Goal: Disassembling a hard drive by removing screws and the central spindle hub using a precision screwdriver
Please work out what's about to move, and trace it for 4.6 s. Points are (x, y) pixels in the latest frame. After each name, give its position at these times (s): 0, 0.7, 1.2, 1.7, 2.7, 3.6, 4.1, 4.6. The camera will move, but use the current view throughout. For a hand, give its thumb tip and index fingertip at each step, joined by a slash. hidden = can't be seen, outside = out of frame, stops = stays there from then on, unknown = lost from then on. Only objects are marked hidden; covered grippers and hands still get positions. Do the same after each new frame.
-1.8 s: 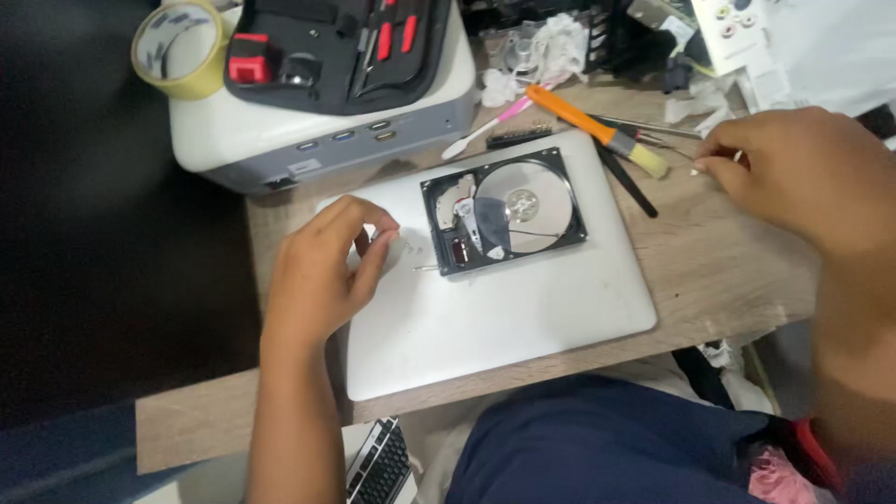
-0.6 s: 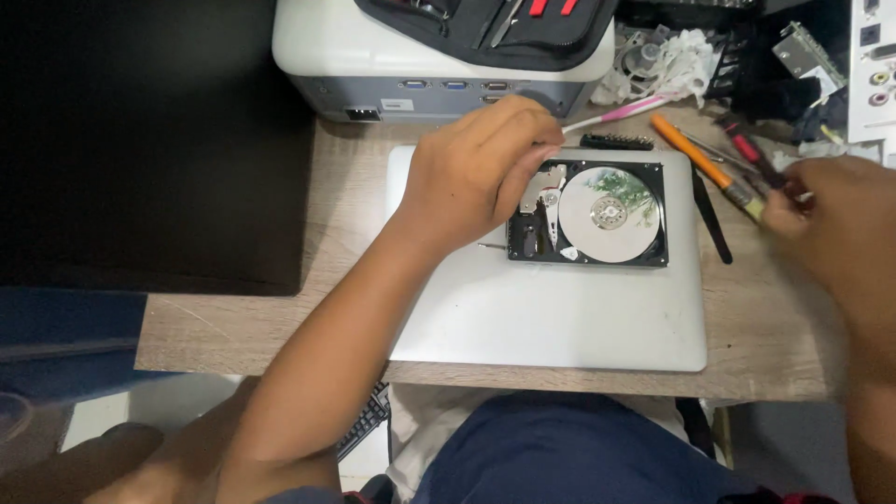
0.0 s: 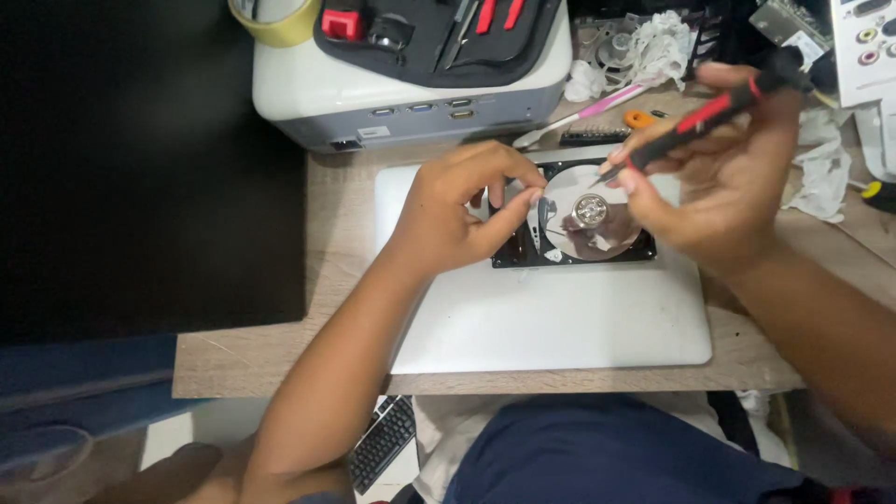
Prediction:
red and black precision screwdriver: (700, 122) (701, 210) (693, 210) (672, 191) (632, 189) (613, 197) stops
left hand: (535, 190)/(536, 190) (570, 222)/(575, 221) (570, 225)/(573, 220) (577, 223)/(577, 219) (543, 233)/(592, 189) (543, 234)/(595, 192) (543, 231)/(591, 177) (541, 233)/(593, 181)
right hand: (628, 166)/(703, 95) (624, 232)/(799, 186) (619, 229)/(787, 191) (617, 236)/(776, 158) (612, 222)/(663, 170) (605, 221)/(631, 186) (619, 207)/(629, 176) (611, 213)/(637, 176)

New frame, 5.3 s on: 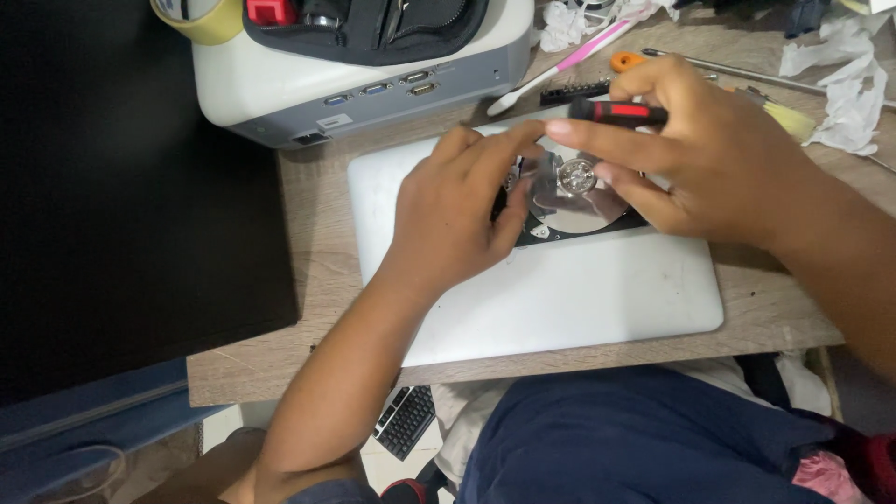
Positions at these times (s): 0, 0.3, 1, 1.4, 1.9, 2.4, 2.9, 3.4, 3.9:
red and black precision screwdriver: (626, 113) (605, 103) (598, 102) (612, 107) (597, 89) (668, 41) (640, 87) (738, 77) (712, 75)
round metal spindle hub clamp: (577, 176) (576, 177) (578, 176) (579, 177) (581, 173) (634, 134) (613, 157) (607, 168) (607, 168)
left hand: (519, 185)/(540, 128) (509, 164)/(521, 114) (514, 176)/(536, 121) (514, 180)/(534, 123) (522, 178)/(541, 125) (548, 185)/(551, 182) (547, 180)/(540, 178) (565, 187)/(556, 178) (586, 191)/(564, 199)
right hand: (612, 170)/(563, 130) (585, 205)/(572, 150) (580, 192)/(576, 153) (599, 207)/(582, 151) (587, 194)/(584, 150) (637, 148)/(647, 96) (612, 181)/(612, 125) (687, 98)/(658, 84) (670, 106)/(629, 84)

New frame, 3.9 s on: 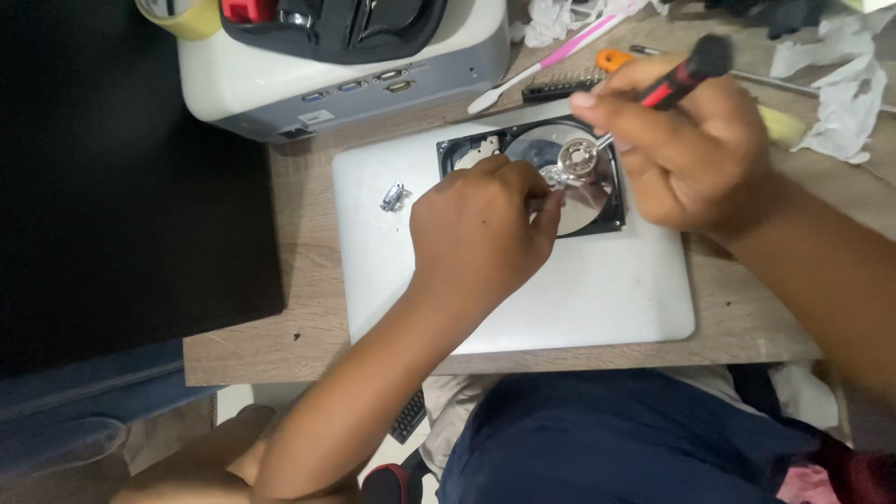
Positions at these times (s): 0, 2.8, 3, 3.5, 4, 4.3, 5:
red and black precision screwdriver: (664, 92) hidden (648, 103) (605, 104) (623, 100) (613, 83) (597, 117)
round metal spindle hub clamp: (578, 157) (578, 157) (578, 157) (576, 191) (586, 186) (566, 173) (552, 179)
left hand: (553, 199)/(531, 206) (412, 144)/(433, 137) (425, 150)/(437, 142) (458, 154)/(447, 153) (460, 156)/(450, 155) (463, 154)/(452, 153) (472, 163)/(460, 158)
right hand: (623, 121)/(584, 98) (763, 174)/(793, 87) (604, 167)/(573, 138) (571, 229)/(574, 181) (588, 219)/(583, 171) (564, 202)/(553, 153) (570, 201)/(539, 154)

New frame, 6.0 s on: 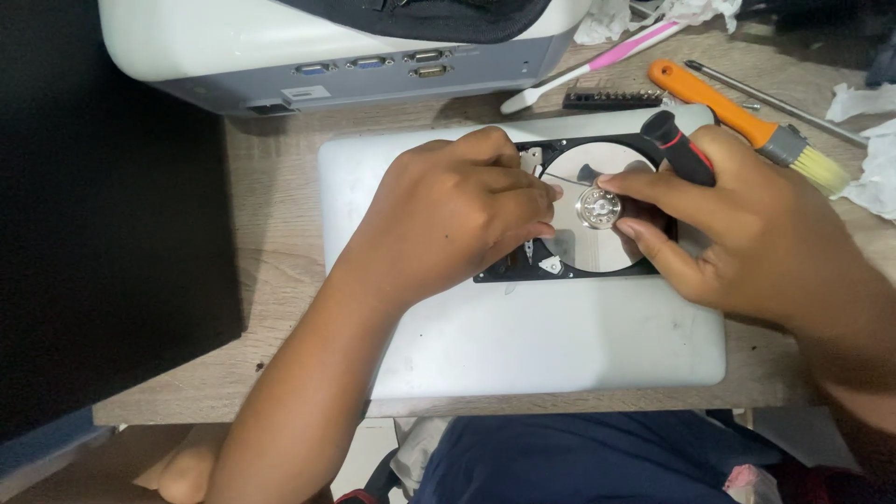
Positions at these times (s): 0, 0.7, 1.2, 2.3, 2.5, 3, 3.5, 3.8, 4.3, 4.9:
red and black precision screwdriver: (685, 155) (676, 160) (683, 158) (698, 139) (671, 155) (670, 161) (695, 145) (686, 149) (683, 146) (674, 150)
left hand: (555, 214)/(544, 206) (555, 212)/(547, 202) (556, 211)/(546, 200) (560, 218)/(547, 203) (556, 216)/(546, 200) (554, 214)/(542, 201) (558, 215)/(546, 198) (560, 217)/(548, 196) (564, 226)/(542, 216) (550, 212)/(519, 206)
right hand: (627, 223)/(613, 180) (627, 225)/(602, 173) (625, 227)/(614, 177) (644, 201)/(611, 165) (650, 198)/(602, 176) (671, 199)/(595, 174) (669, 185)/(620, 173) (652, 195)/(615, 177) (613, 230)/(608, 166) (614, 219)/(613, 168)

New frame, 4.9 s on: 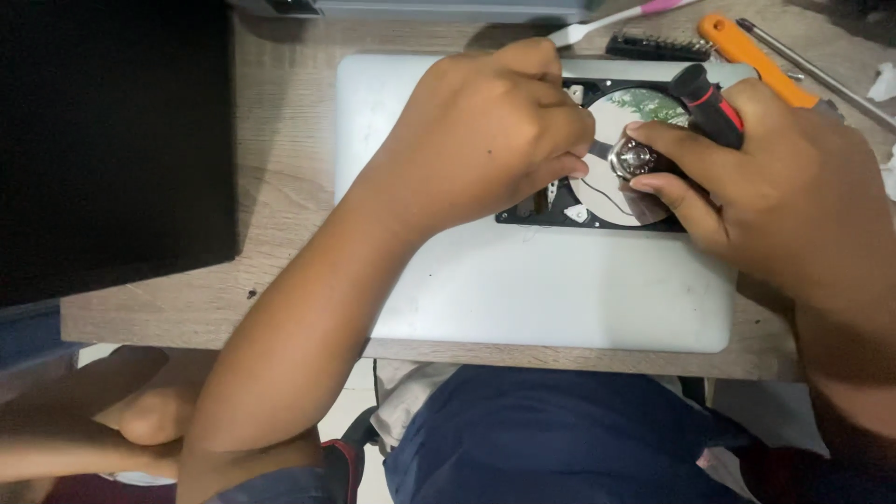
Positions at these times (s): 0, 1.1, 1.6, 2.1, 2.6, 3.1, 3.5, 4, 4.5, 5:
red and black precision screwdriver: (714, 113) (720, 96) (736, 91) (731, 106) (708, 121) (708, 122) (708, 123) (705, 125) (724, 120) (715, 129)
round metal spindle hub clamp: (633, 157) (634, 157) (637, 155) (643, 152) (646, 152) (647, 150) (649, 149) (652, 148) (658, 144) (652, 150)
left hand: (582, 161)/(553, 149) (592, 180)/(561, 164) (595, 172)/(555, 169) (598, 147)/(556, 155) (607, 149)/(586, 137) (609, 149)/(595, 127) (620, 154)/(596, 136) (614, 164)/(600, 141) (625, 162)/(595, 148) (641, 176)/(615, 158)
right hand: (640, 182)/(646, 128) (645, 182)/(643, 123) (644, 194)/(652, 119) (660, 185)/(651, 130) (659, 184)/(637, 138) (657, 186)/(639, 137) (655, 186)/(639, 139) (656, 190)/(641, 137) (685, 181)/(650, 129) (679, 155)/(671, 154)

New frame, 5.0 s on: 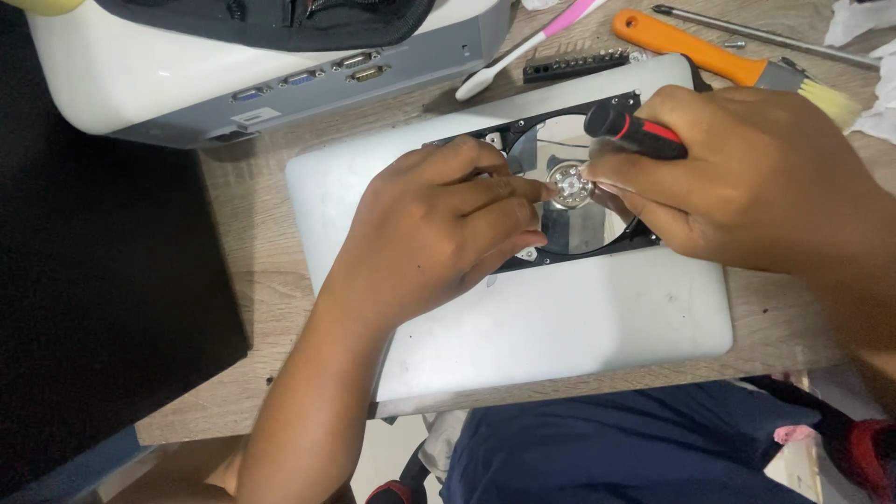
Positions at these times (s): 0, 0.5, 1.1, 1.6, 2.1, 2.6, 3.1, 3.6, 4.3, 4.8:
red and black precision screwdriver: (645, 134) (654, 113) (661, 126) (620, 73) (755, 5) (801, 25) (785, 39) (790, 39) (664, 106) (731, 105)
round metal spindle hub clamp: (570, 185) (570, 188) (570, 188) (567, 192) (629, 141) (646, 115) (640, 116) (642, 117) (559, 193) (555, 194)
left hand: (551, 225)/(527, 208) (547, 218)/(534, 200) (538, 210)/(514, 200) (534, 221)/(508, 199) (529, 219)/(506, 204) (531, 207)/(523, 220) (532, 201)/(518, 211) (536, 196)/(518, 204) (504, 194)/(497, 213) (500, 186)/(497, 213)
right hand: (619, 166)/(607, 169) (612, 170)/(594, 143) (613, 192)/(596, 150) (583, 222)/(585, 153) (641, 162)/(645, 96) (642, 160)/(668, 83) (640, 170)/(648, 96) (648, 171)/(650, 98) (582, 211)/(579, 156) (656, 165)/(639, 154)

